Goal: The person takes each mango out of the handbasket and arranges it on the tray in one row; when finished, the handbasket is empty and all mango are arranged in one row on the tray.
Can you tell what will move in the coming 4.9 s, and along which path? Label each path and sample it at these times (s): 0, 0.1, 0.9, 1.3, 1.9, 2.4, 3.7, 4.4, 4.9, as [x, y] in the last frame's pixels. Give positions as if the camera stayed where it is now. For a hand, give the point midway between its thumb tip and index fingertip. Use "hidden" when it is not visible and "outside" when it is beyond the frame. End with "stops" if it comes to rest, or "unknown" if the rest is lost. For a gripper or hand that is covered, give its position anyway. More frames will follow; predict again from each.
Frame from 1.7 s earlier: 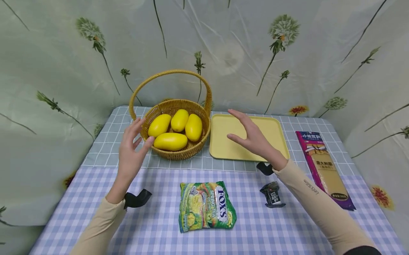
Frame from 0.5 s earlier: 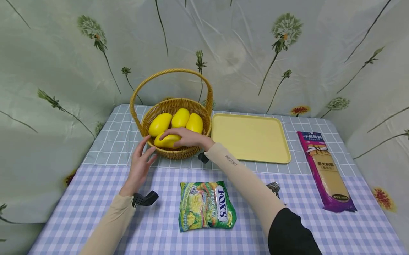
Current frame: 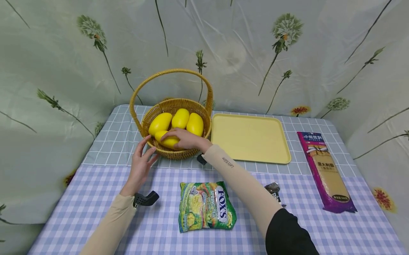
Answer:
yellow mango: [168, 140] [169, 139] [185, 128] [213, 125] [227, 131] [223, 134] stops
right hand: [165, 143] [164, 141] [181, 123] [210, 120] [224, 124] [220, 128] [186, 121] [185, 121] [189, 117]

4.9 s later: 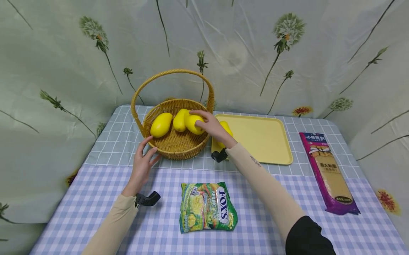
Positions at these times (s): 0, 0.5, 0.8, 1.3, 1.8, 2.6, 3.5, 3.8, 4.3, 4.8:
yellow mango: [195, 124] [207, 124] [226, 126] [244, 129] [242, 135] stops
yellow mango: [181, 120] [181, 120] [181, 120] [181, 120] [181, 120] [181, 120] [181, 120] [181, 120] [185, 123] [185, 129]
right hand: [190, 118] [209, 120] [225, 121] [243, 125] [242, 131] [242, 132] [203, 116] [181, 113] [174, 117] [176, 126]

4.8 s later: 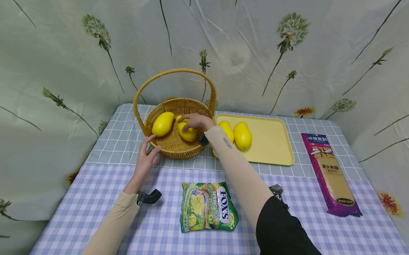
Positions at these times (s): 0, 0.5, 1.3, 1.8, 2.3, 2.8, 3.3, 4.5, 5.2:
yellow mango: [187, 129] [186, 129] [215, 125] [259, 130] [265, 139] [260, 138] stops
right hand: [178, 125] [179, 126] [214, 120] [259, 126] [265, 132] [260, 131] [263, 131] [218, 119] [166, 112]

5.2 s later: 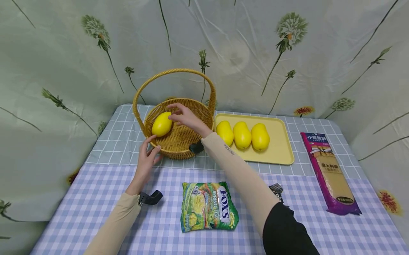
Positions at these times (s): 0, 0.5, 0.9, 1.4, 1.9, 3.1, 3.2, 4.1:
yellow mango: [162, 124] [162, 126] [162, 125] [166, 128] [176, 121] [272, 127] [279, 130] [278, 139]
right hand: [166, 112] [158, 119] [155, 121] [160, 122] [174, 117] [274, 124] [280, 126] [280, 136]

